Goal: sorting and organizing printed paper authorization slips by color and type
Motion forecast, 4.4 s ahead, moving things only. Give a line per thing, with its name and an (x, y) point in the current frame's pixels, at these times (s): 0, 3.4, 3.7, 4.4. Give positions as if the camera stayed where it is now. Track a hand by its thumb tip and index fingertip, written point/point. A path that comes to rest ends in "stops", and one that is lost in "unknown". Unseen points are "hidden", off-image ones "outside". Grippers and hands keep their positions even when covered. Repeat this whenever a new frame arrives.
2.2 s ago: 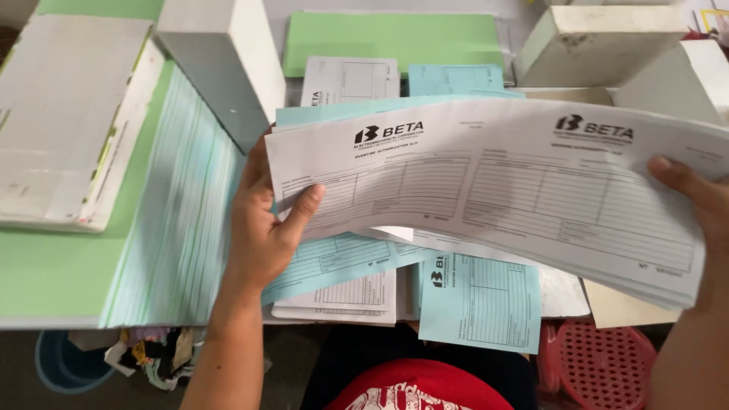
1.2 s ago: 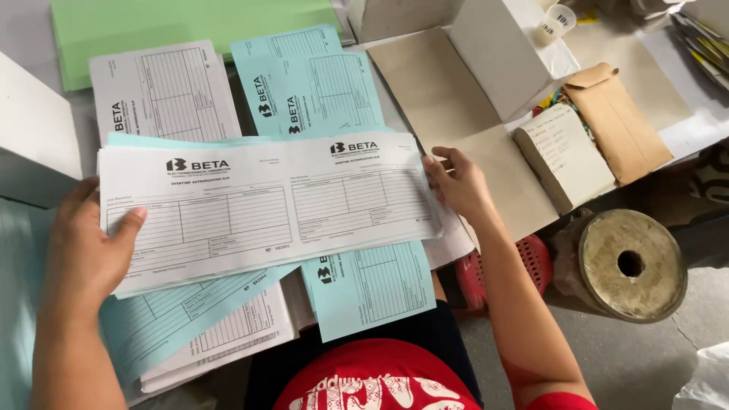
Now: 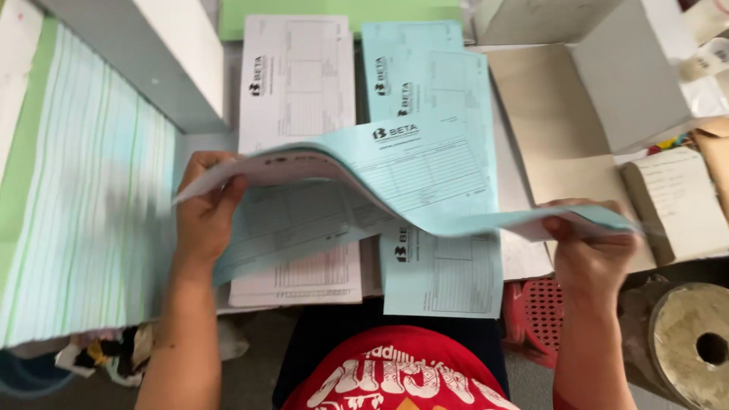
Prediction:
bundle of white and blue slips: (393, 205) (357, 111) (377, 199) (362, 194)
left hand: (248, 184)/(233, 167) (265, 239)/(262, 212) (207, 255)/(197, 237) (202, 233)/(179, 215)

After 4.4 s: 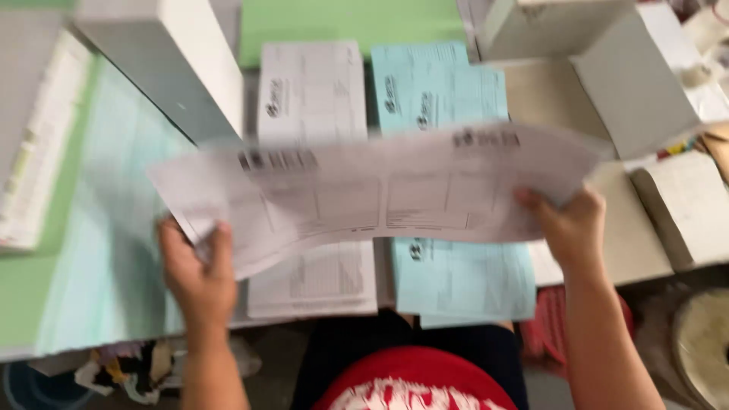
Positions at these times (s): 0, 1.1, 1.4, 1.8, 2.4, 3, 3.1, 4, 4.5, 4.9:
bundle of white and blue slips: (382, 191) (356, 205) (356, 203) (353, 203) (350, 208) (350, 211) stops
left hand: (227, 227)/(205, 209) (477, 229)/(479, 194) (469, 210)/(485, 174) (468, 210)/(486, 179) (465, 213)/(487, 188) (464, 217)/(481, 197) (466, 221)/(474, 199) (462, 216)/(478, 198) stops
right hand: (520, 193)/(533, 182) (510, 175)/(522, 201) (521, 177)/(511, 203) (519, 179)/(510, 204) (513, 181)/(506, 205) (510, 184)/(508, 205) (508, 184)/(507, 206) (505, 182)/(505, 207) (504, 183)/(503, 207) (512, 185)/(509, 211)

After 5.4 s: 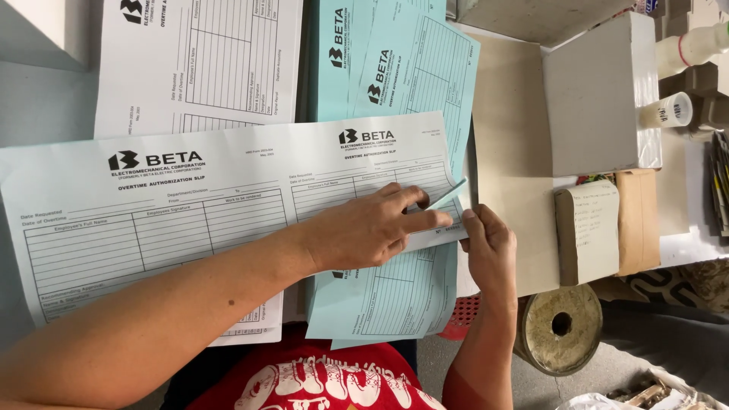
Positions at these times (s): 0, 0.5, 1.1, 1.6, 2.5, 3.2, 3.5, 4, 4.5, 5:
bundle of white and blue slips: (262, 200) (264, 201) (265, 201) (264, 201) (264, 201) (264, 201) (268, 202) (220, 232) (275, 241) (275, 241)
left hand: (414, 243)/(438, 217) (414, 250)/(434, 220) (416, 246)/(436, 220) (415, 267)/(427, 231) (412, 266)/(429, 233) (413, 251)/(438, 224) (418, 261)/(444, 227) (409, 272)/(455, 229) (252, 409)/(288, 365) unknown
right hand: (477, 207)/(462, 231) (476, 208)/(461, 228) (483, 208)/(464, 232) (471, 209)/(459, 231) (473, 208)/(459, 231) (483, 210)/(461, 231) (474, 217)/(464, 233) (471, 209)/(465, 210) (391, 160)/(401, 140) (311, 215)/(324, 188)

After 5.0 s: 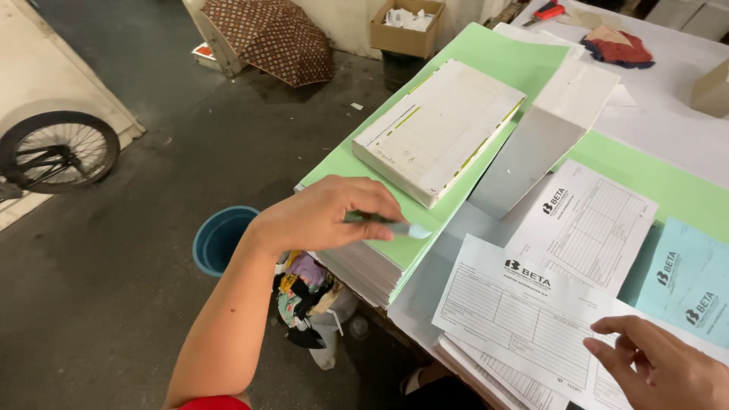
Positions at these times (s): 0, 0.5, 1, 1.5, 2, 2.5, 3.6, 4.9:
left hand: (387, 251)/(400, 229) (390, 213)/(395, 210) (387, 205)/(389, 206) (391, 203)/(384, 206) (437, 199)/(428, 174) (534, 130)/(536, 93) (525, 104)/(519, 70) (535, 101)/(517, 82)
right hand: (593, 343)/(607, 331) (495, 320)/(504, 308) (441, 248)/(437, 239) (448, 234)/(446, 237) (490, 205)/(491, 201) (572, 84)/(567, 80) (538, 43)/(543, 69) (535, 54)/(546, 73)

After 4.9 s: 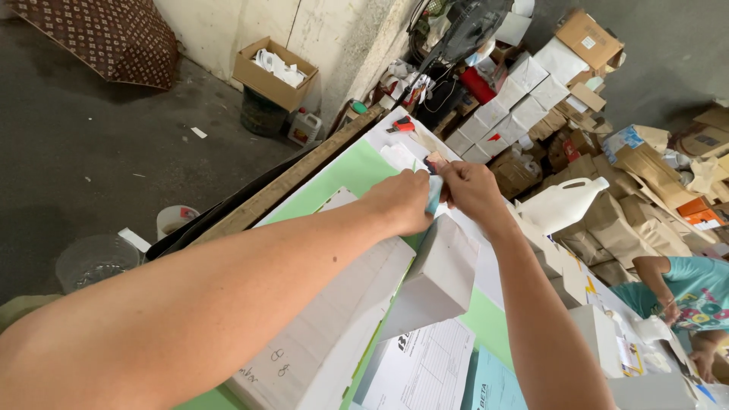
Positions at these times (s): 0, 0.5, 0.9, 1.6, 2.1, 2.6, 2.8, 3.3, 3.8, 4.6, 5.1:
left hand: (429, 221)/(416, 190) (429, 224)/(413, 192) (420, 217)/(422, 167) (419, 213)/(431, 167) (427, 228)/(421, 190) (426, 220)/(420, 193) (425, 225)/(418, 197) (426, 223)/(426, 192) (421, 218)/(426, 176) (429, 218)/(429, 165) (430, 218)/(416, 168)
right hand: (438, 168)/(442, 190) (441, 178)/(443, 192) (444, 178)/(442, 196) (440, 181)/(442, 199) (442, 177)/(443, 196) (440, 184)/(445, 199) (441, 178)/(445, 199) (440, 181)/(444, 197) (442, 185)/(440, 200) (443, 175)/(441, 190) (453, 177)/(440, 171)

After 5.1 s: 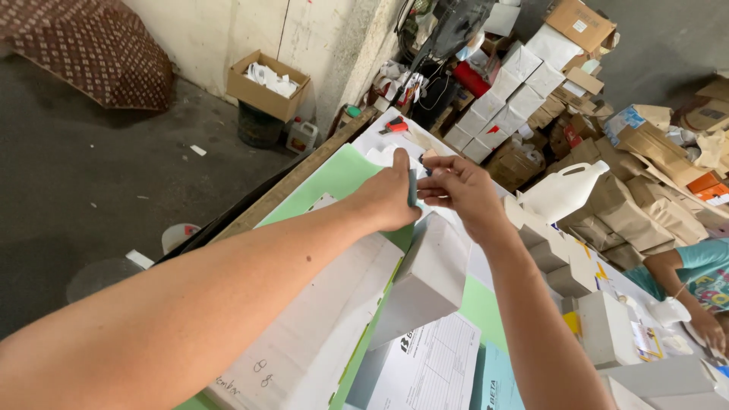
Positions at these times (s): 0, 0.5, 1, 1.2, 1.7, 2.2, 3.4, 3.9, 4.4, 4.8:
left hand: (419, 214)/(402, 165) (411, 206)/(403, 163) (408, 204)/(419, 148) (413, 206)/(423, 146) (417, 205)/(424, 145) (424, 213)/(417, 132) (418, 202)/(417, 173) (420, 199)/(420, 158) (421, 202)/(420, 154) (423, 206)/(420, 152)
right hand: (438, 171)/(426, 165) (448, 178)/(441, 169) (447, 177)/(434, 171) (452, 175)/(439, 168) (445, 178)/(440, 172) (435, 191)/(436, 168) (448, 188)/(453, 168) (449, 176)/(446, 171) (435, 191)/(437, 172) (448, 170)/(442, 167)

